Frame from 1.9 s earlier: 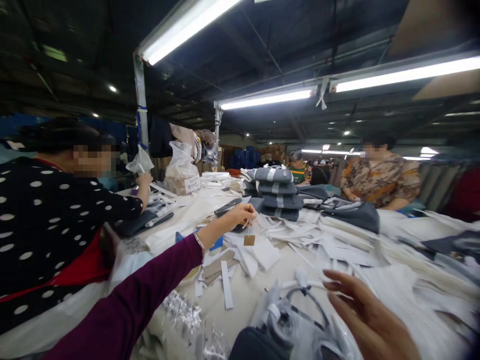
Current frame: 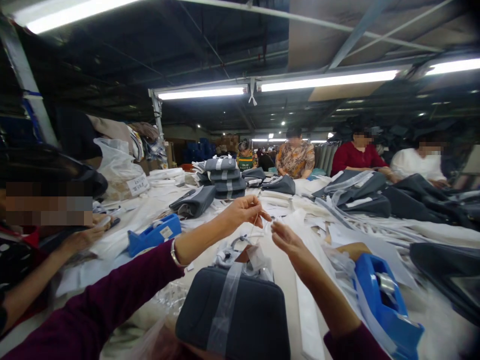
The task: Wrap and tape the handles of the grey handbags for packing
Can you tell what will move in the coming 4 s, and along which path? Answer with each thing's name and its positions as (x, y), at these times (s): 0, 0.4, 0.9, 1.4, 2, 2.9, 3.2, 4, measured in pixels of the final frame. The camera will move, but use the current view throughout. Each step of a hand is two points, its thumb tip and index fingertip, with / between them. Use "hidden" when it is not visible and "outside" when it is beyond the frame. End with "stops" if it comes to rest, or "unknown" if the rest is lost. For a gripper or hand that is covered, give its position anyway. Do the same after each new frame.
grey handbag with wrapped handles: (234, 310) (234, 310) (244, 317) (250, 321) (237, 273) (235, 307) (235, 307) (239, 319)
small brown hang tag: (244, 256) (271, 249) hidden hidden hidden (257, 253) (256, 249) (279, 248)
left hand: (269, 206)/(260, 210) (252, 207)/(250, 205) (245, 245)/(248, 245) (255, 245)/(255, 250) (243, 243)/(248, 240) (243, 233)/(244, 224) (242, 231)/(244, 233) (243, 242)/(251, 243)
right hand: (269, 236)/(267, 228) (261, 221)/(258, 223) (259, 225)/(261, 228) (252, 247)/(251, 250) (255, 227)/(252, 234) (249, 240)/(249, 239) (248, 238)/(246, 232) (273, 242)/(276, 242)

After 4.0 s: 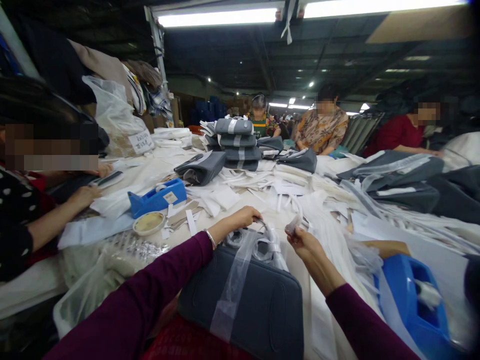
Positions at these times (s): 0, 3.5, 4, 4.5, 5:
grey handbag with wrapped handles: (243, 297) (228, 200) (228, 200) (228, 200) (253, 264)
small brown hang tag: (291, 229) (271, 232) stops
white foam sheet: hidden (242, 167) (242, 167) (230, 157) hidden
right hand: (290, 225)/(293, 226) (265, 178)/(264, 174) (252, 183)/(252, 169) (247, 164)/(246, 163) unknown

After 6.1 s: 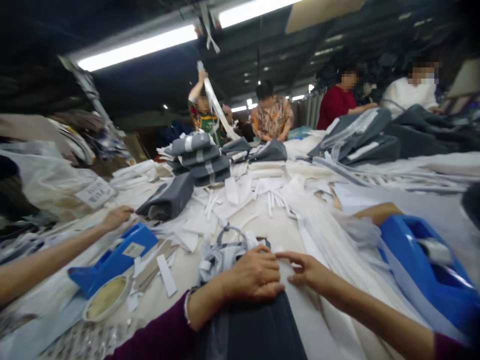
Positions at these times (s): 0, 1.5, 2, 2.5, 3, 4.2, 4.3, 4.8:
grey handbag with wrapped handles: (247, 320) (248, 317) (226, 342) stops
white foam sheet: (309, 312) (307, 289) (337, 317) hidden hidden hidden hidden hidden
left hand: (286, 296)/(277, 295) (287, 288)/(277, 290) (288, 288)/(290, 281) outside unknown
right hand: (294, 287)/(274, 260) (304, 286)/(288, 253) (326, 260)/(327, 242) (280, 291)/(280, 270) (280, 313)/(278, 295) unknown

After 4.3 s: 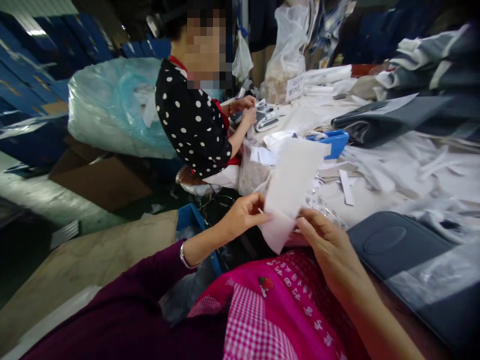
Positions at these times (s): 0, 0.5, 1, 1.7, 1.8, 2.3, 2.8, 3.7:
grey handbag with wrapped handles: (420, 280) (420, 280) (420, 280) (420, 280) (420, 280) (420, 280) (434, 280) (410, 279)
right hand: (300, 221)/(295, 209) (324, 244)/(320, 238) outside outside outside unknown

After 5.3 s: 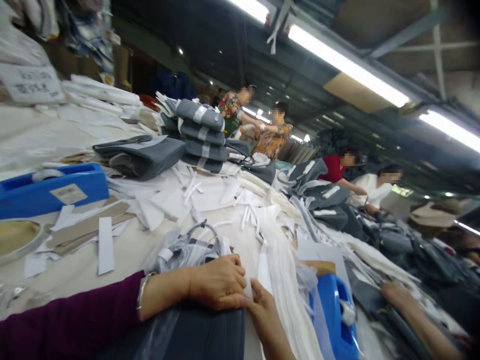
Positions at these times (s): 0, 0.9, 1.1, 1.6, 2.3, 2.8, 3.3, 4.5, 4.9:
grey handbag with wrapped handles: (199, 325) (170, 349) (177, 342) (174, 348) (174, 352) (175, 356) (173, 351) outside outside
white foam sheet: (265, 275) (265, 275) (265, 275) outside (263, 333) hidden hidden hidden hidden
left hand: (246, 305)/(230, 302) (248, 326)/(259, 286) (247, 330)/(252, 301) (244, 347)/(248, 317) (248, 350)/(249, 313) (250, 342)/(252, 316) (253, 325)/(249, 315) unknown
right hand: (242, 289)/(243, 278) (247, 310)/(241, 284) outside/(256, 329) outside (254, 354)/(252, 346) (245, 325)/(241, 341) (250, 322)/(248, 322) unknown

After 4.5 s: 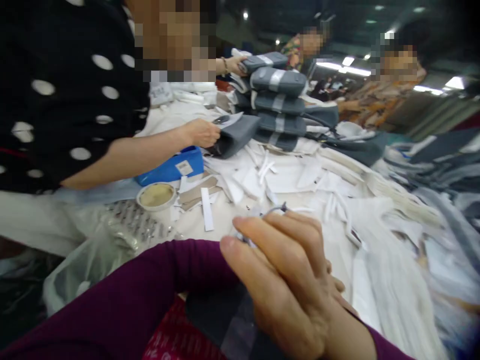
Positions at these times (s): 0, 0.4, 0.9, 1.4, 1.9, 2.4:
grey handbag with wrapped handles: (225, 320) (225, 320) (232, 285) (236, 269) (226, 278) (244, 266)

